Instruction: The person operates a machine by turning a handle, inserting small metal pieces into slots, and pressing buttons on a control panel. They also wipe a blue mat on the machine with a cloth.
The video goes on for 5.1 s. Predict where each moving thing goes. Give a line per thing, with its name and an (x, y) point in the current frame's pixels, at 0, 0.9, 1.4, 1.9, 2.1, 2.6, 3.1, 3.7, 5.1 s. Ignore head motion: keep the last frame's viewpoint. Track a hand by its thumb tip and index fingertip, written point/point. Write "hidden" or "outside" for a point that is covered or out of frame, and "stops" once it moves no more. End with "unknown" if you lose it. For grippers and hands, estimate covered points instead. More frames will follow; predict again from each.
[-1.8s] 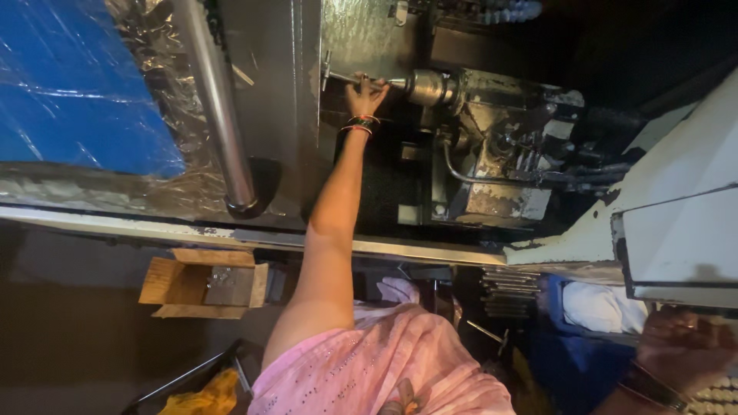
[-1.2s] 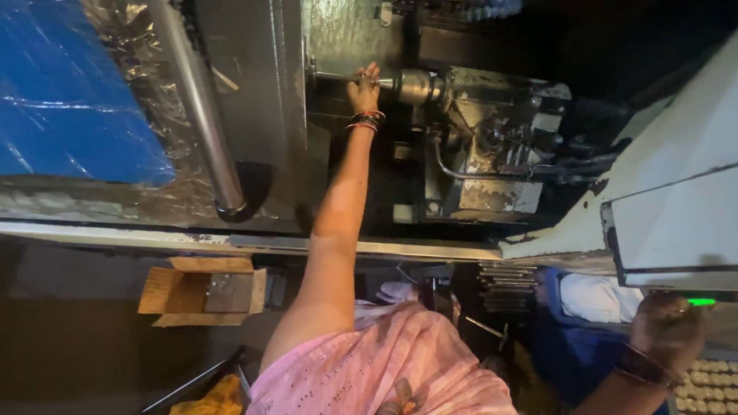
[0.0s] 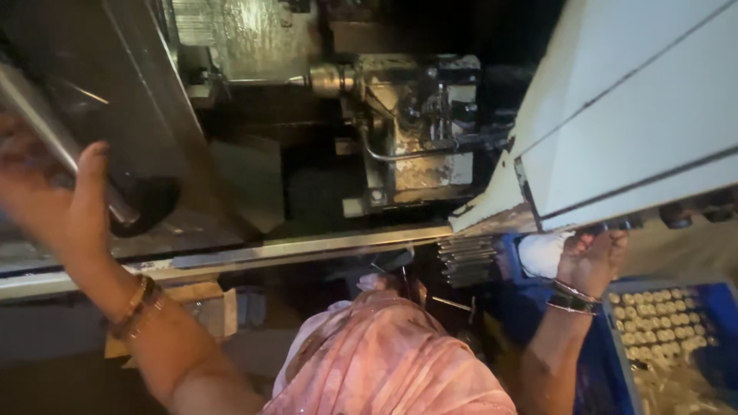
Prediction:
sliding machine door with blue panel: (46, 92) (171, 106) (286, 116) (304, 134) stops
shiny machined steel pin: (451, 303) (451, 303) (450, 304) (453, 295) (468, 302) (463, 303) (447, 303) (458, 312) (439, 284)
small U-shaped snap gauge: hidden hidden hidden (465, 345) (465, 345) (465, 345) (470, 347) (476, 319) (468, 346)
left hand: (103, 150)/(37, 129) (385, 145)/(388, 128) (534, 152)/(533, 137) (463, 270)/(467, 257) (461, 306)/(464, 295) (463, 320)/(477, 304) (453, 323)/(464, 303) (464, 316)/(465, 313) (451, 266)/(442, 280)
right hand: (605, 231)/(606, 238) (585, 243)/(580, 236) (459, 286)/(463, 276) (459, 292)/(453, 288) (464, 297)/(465, 289) (482, 319)/(496, 305) (480, 334)/(467, 330) (471, 319)/(461, 311) (470, 349)/(468, 344)

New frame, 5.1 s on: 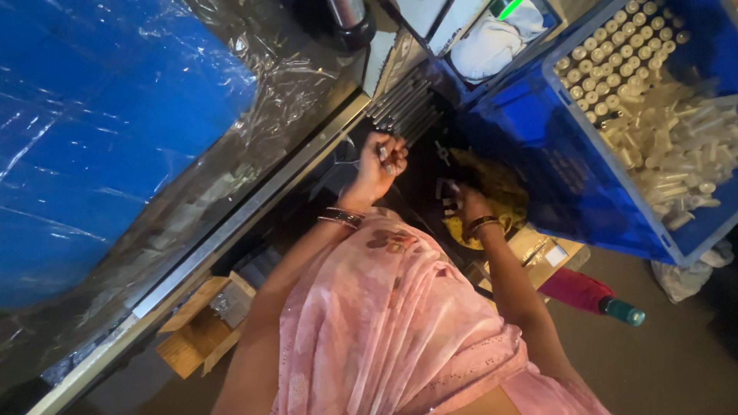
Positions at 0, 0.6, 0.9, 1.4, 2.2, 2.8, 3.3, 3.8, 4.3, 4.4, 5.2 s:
shiny machined steel pin: (384, 154) (462, 157) (443, 157) (428, 163) (463, 183) (456, 161) (444, 146) (472, 135) (432, 146) (429, 148) (423, 166)
flat double-ended snap gauge: (451, 207) (434, 170) (423, 171) (424, 179) (403, 171) (424, 174) (409, 162) (417, 165) (418, 171) (420, 168) (406, 175)
left hand: (385, 128)/(384, 149) (427, 165)/(429, 174) (425, 164)/(428, 180) (421, 162)/(423, 177) (404, 144)/(422, 153) (422, 166)/(423, 175) (412, 157)/(415, 166) (417, 157)/(422, 164) (414, 156)/(427, 161) (418, 167)/(422, 147) (411, 153)/(417, 166)
right hand: (449, 187)/(446, 183) (430, 163)/(439, 151) (422, 175)/(433, 135) (406, 184)/(420, 154) (455, 179)/(462, 174) (429, 171)/(441, 159) (442, 161)/(437, 138) (463, 136)/(459, 127) (412, 162)/(425, 152) (412, 165)/(421, 155) (415, 170)/(409, 163)

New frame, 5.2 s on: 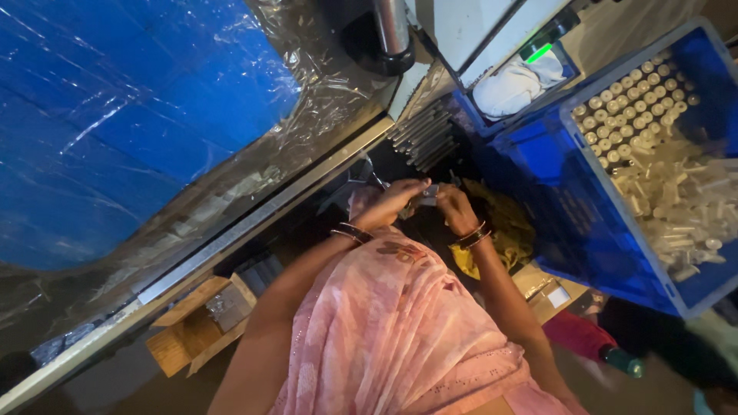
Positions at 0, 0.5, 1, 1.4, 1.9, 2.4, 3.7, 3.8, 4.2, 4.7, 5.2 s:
shiny machined steel pin: (438, 193) (464, 195) (448, 206) (461, 191) (456, 186) (448, 205) (428, 179) (427, 179) (441, 170) (448, 188) (470, 215)
flat double-ended snap gauge: (420, 199) (425, 189) (410, 189) (404, 204) (418, 194) (412, 191) (407, 197) (407, 197) (425, 199) (434, 209) (416, 212)
left hand: (428, 179)/(432, 192) (430, 173)/(428, 189) (413, 166)/(418, 167) (422, 177)/(420, 187) (419, 179)/(424, 187) (412, 173)/(416, 181) (410, 170)/(418, 176) (409, 172)/(418, 176) (425, 181)/(434, 188) (443, 189)/(439, 205) (436, 194)/(434, 202)
right hand: (430, 195)/(425, 188) (450, 178)/(462, 197) (437, 212)/(446, 206) (440, 203)/(448, 198) (443, 169)/(438, 177) (447, 202)/(449, 198) (431, 182)/(432, 173) (431, 182)/(432, 174) (423, 204)/(438, 169) (425, 196)/(438, 184) (451, 200)/(461, 219)

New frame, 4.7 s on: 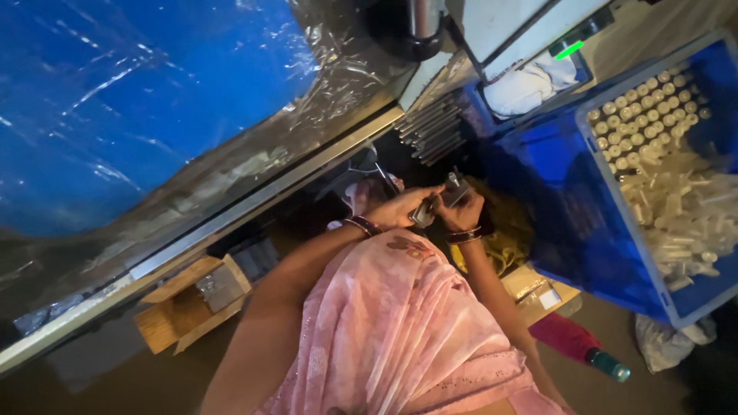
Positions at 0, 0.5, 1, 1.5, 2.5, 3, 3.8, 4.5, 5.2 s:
shiny machined steel pin: (453, 183) (472, 212) (479, 214) (671, 170) hidden hidden hidden hidden hidden
flat double-ended snap gauge: (436, 203) (417, 205) (450, 185) hidden hidden hidden (443, 219) stops
dark steel rod: hidden hidden hidden hidden hidden hidden hidden (451, 149) (417, 172)
left hand: (447, 183)/(441, 200) (439, 189)/(436, 196) (467, 191)/(473, 187) (620, 173)/(646, 159) (540, 165)/(563, 159) (426, 196)/(433, 176) (409, 186)/(413, 165) (419, 186)/(421, 167) (418, 185)/(399, 176)
right hand: (430, 189)/(443, 178) (455, 195)/(463, 215) (470, 209)/(468, 205) (694, 174)/(697, 181) (579, 190)/(583, 195) (426, 214)/(431, 208) (425, 174)/(431, 160) (439, 131)/(450, 133) (423, 167)/(430, 151)

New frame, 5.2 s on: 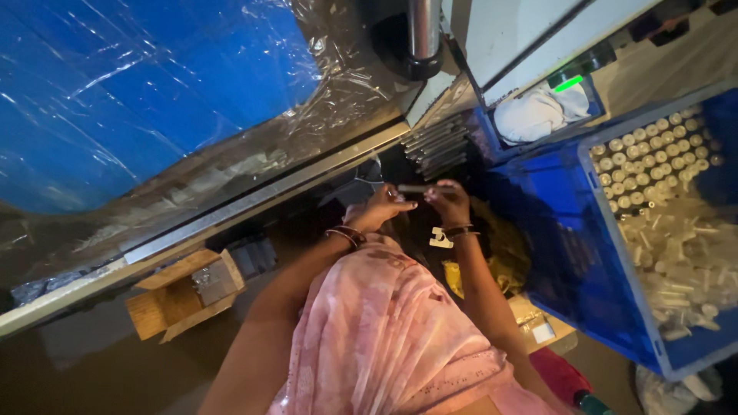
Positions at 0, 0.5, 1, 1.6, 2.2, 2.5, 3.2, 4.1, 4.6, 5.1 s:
dark steel rod: (420, 189) (423, 201) (401, 207) (399, 198) (439, 205) (447, 235) hidden hidden hidden hidden
yellow cloth: (487, 259) (487, 259) (487, 259) (487, 259) (487, 269) (492, 262) (491, 228) (433, 294) hidden hidden
left hand: (419, 201)/(401, 191) (421, 193)/(397, 191) (406, 175)/(403, 192) (401, 179)/(407, 193) (452, 160)/(448, 166) (455, 182)/(460, 201) (505, 229)/(509, 236) (136, 38)/outside (88, 26)/outside (81, 24)/outside
right hand: (426, 184)/(434, 170) (437, 211)/(436, 199) (445, 196)/(453, 201) (439, 199)/(436, 194) (484, 255)/(500, 241) (514, 254)/(533, 242) (503, 199)/(506, 195) outside outside outside

